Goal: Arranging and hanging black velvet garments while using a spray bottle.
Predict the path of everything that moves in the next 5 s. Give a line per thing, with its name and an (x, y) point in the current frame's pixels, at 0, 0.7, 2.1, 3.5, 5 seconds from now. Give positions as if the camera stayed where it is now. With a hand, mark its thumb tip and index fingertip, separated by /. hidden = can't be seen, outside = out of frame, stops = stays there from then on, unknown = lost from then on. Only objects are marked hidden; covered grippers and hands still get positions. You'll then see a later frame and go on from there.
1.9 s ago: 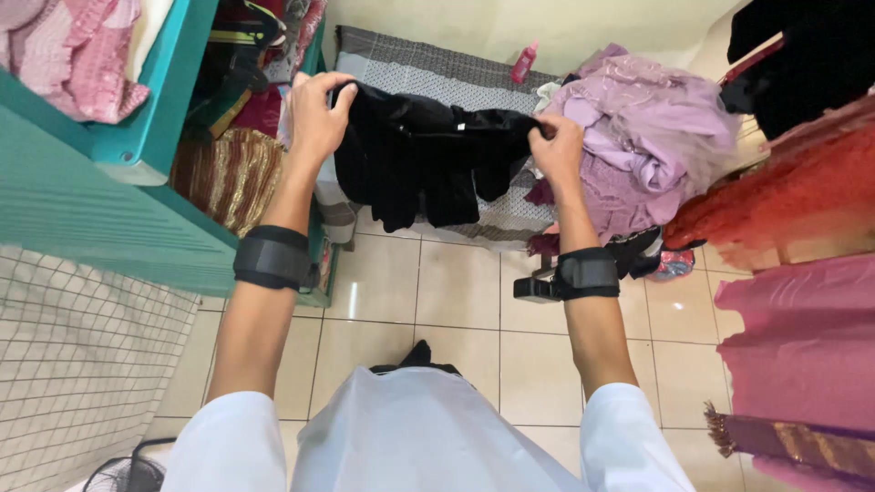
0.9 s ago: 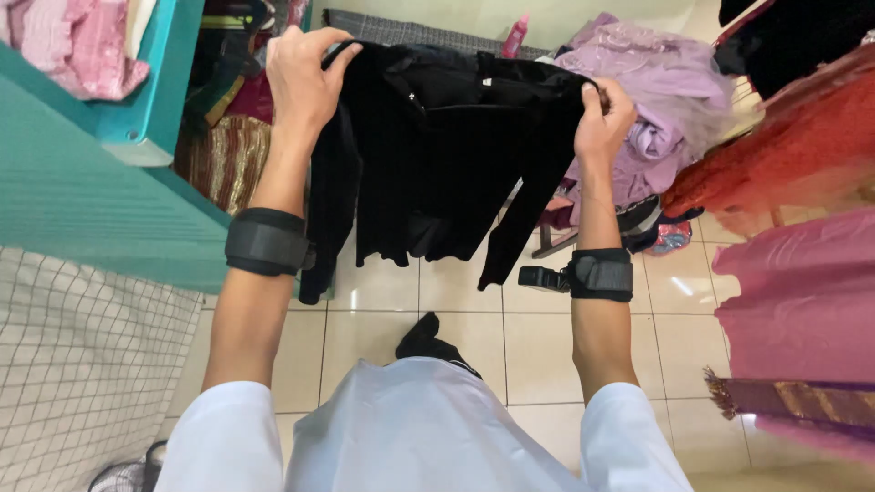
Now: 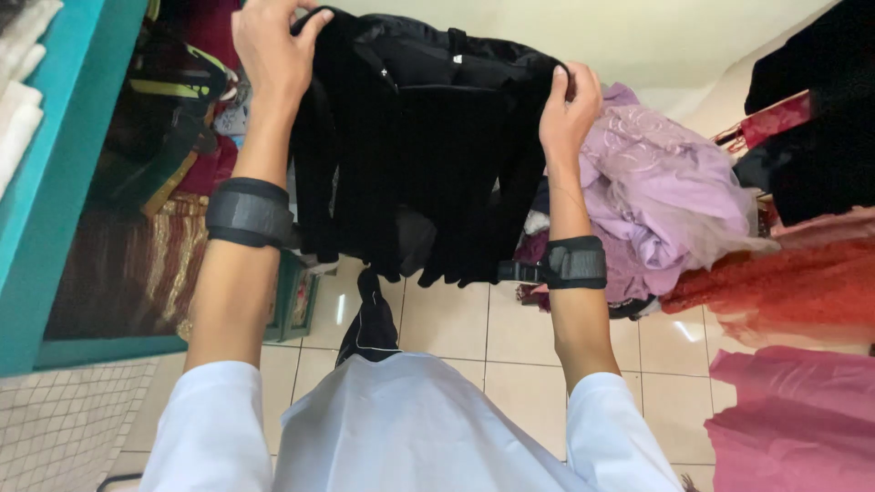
black velvet long-sleeved top: (424, 150) (405, 149) (408, 137) (406, 147) (400, 176)
left hand: (325, 16)/(308, 8) (358, 62)/(350, 61) (377, 54)/(370, 49) (343, 142)/(336, 134) (331, 198)/(323, 200)
right hand: (563, 69)/(563, 70) (477, 86)/(482, 89) (459, 83)/(463, 73) (463, 149)/(470, 147) (454, 202)/(460, 203)

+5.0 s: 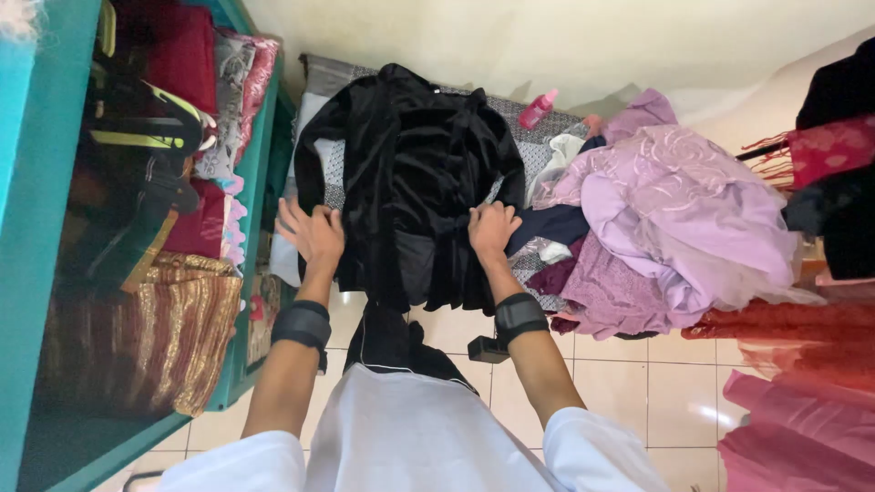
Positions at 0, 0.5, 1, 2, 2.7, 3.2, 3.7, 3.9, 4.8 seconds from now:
small pink spray bottle: (537, 109) (537, 109) (537, 109) (537, 109) (537, 109) (530, 110) (536, 104) (530, 113) (501, 224)
left hand: (335, 211)/(326, 213) (350, 253)/(338, 253) (338, 255)/(322, 250) (392, 234)/(374, 204) (375, 194)/(342, 154) (363, 174)/(336, 145) (358, 159)/(346, 137) (362, 157)/(357, 144) (385, 231)/(379, 224)
right hand: (472, 212)/(478, 213) (459, 250)/(468, 248) (471, 240)/(479, 229) (511, 190)/(514, 174) (523, 153)/(524, 154) (513, 111)/(543, 96) (528, 103)/(534, 99) (527, 112)/(534, 96) (476, 232)/(523, 198)

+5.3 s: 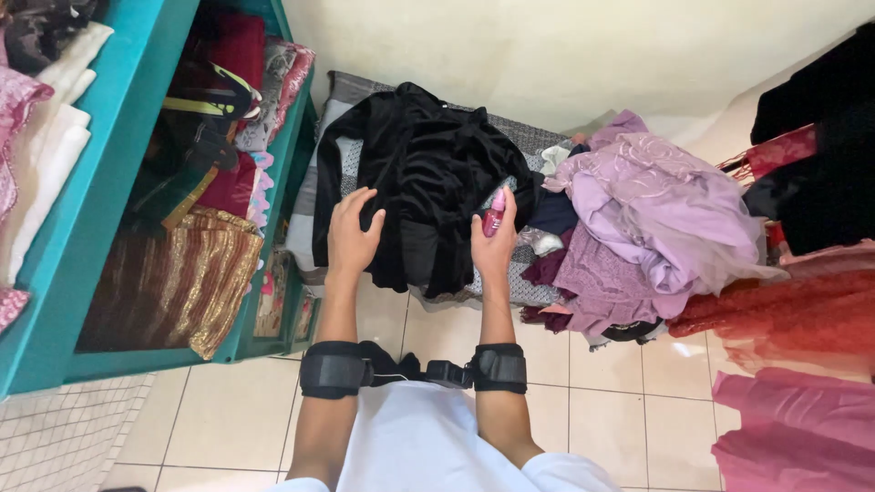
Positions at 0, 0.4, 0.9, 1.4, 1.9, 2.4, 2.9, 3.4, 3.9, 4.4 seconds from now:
small pink spray bottle: (494, 215) (472, 230) (500, 240) (494, 238) (490, 246) (485, 250) (481, 254) (476, 255) (473, 262) (475, 273)
left hand: (382, 212)/(373, 192) (370, 205)/(361, 181) (363, 198)/(355, 174) (362, 191)/(355, 171) (358, 197)/(351, 176) (357, 198)/(349, 176) (354, 200)/(346, 180) (348, 199)/(340, 178) (348, 204)/(340, 183) (347, 210)/(338, 188)
right hand: (477, 217)/(508, 184) (460, 227)/(497, 190) (491, 242)/(516, 216) (489, 245)/(510, 215) (483, 252)/(502, 223) (478, 257)/(496, 227) (476, 260)/(491, 228) (470, 259)/(484, 228) (466, 268)/(479, 236) (468, 276)/(480, 244)

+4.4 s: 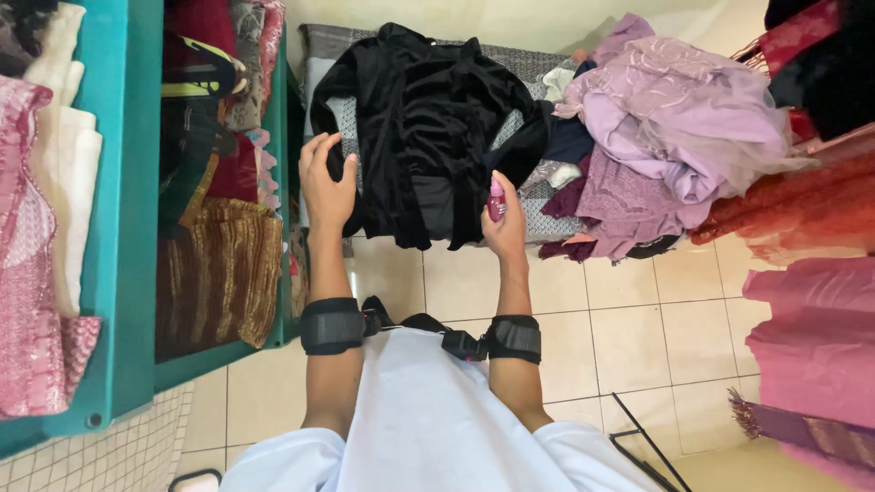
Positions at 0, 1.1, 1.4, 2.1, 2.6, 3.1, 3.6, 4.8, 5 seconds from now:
small pink spray bottle: (496, 202) (532, 222) (545, 220) (557, 211) (560, 206) (558, 201) (559, 200) (519, 146) (523, 134)
left hand: (352, 157)/(338, 135) (369, 191)/(355, 169) (376, 184)/(362, 163) (372, 174)/(359, 153) (376, 165)/(361, 144) (375, 163)/(361, 140) (377, 160)/(364, 138) (391, 103)/(380, 82) (386, 87)/(375, 64)
right hand: (488, 208)/(496, 171) (523, 229)/(539, 195) (535, 226)/(556, 193) (551, 214)/(576, 185) (552, 208)/(578, 179) (549, 206)/(577, 176) (549, 204)/(577, 175) (512, 154)/(533, 118) (514, 143)/(536, 107)

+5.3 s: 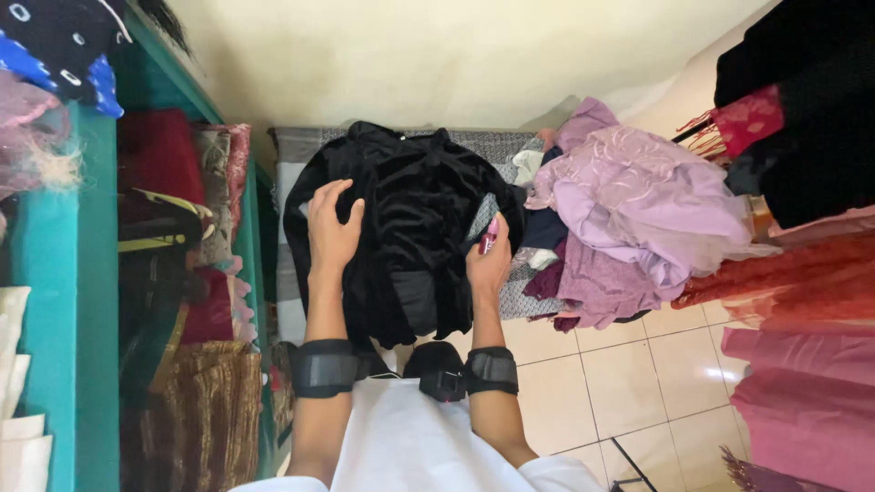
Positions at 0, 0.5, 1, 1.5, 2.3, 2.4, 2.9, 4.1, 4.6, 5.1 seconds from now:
small pink spray bottle: (488, 238) (514, 204) (501, 213) (505, 197) (485, 181) (487, 159) (499, 157) (536, 215) (453, 221) (431, 227)
left hand: (362, 196)/(349, 176) (374, 180)/(363, 160) (368, 165)/(355, 147) (353, 177)/(342, 159) (349, 171)/(337, 152) (349, 170)/(337, 151) (345, 164)/(333, 143) (332, 191)/(322, 171) (308, 211)/(295, 191) (305, 211)/(292, 191)
right hand: (483, 240)/(505, 207) (501, 216)/(518, 183) (496, 213)/(506, 178) (501, 209)/(510, 173) (483, 184)/(486, 144) (484, 179)/(487, 140) (496, 171)/(497, 134) (531, 223)/(533, 188) (453, 230)/(455, 191) (431, 235)/(427, 196)

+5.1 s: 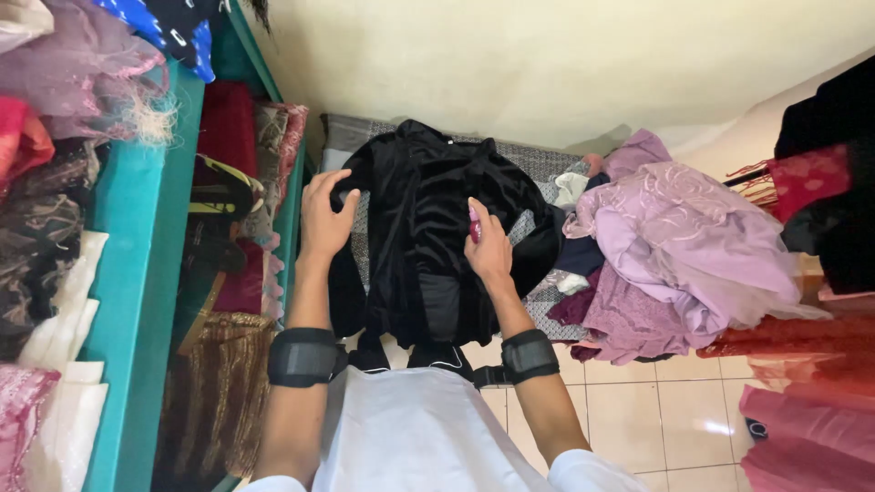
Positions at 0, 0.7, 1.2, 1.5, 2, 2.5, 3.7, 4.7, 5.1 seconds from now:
small pink spray bottle: (474, 225) (448, 202) (447, 187) (444, 169) (445, 150) (452, 142) (532, 174) (536, 179) (511, 192)
left hand: (357, 189)/(347, 168) (359, 190)/(345, 172) (346, 208)/(330, 190) (344, 194)/(328, 175) (338, 176)/(324, 156) (334, 171)/(321, 152) (371, 208)/(358, 191) (387, 211)/(374, 192) (376, 220)/(361, 202)
right hand: (472, 234)/(475, 194) (447, 211)/(443, 171) (445, 196)/(438, 154) (445, 183)/(440, 141) (446, 167)/(442, 124) (447, 151)/(448, 111) (526, 182)/(535, 146) (526, 189)/(541, 146) (493, 200)/(510, 148)

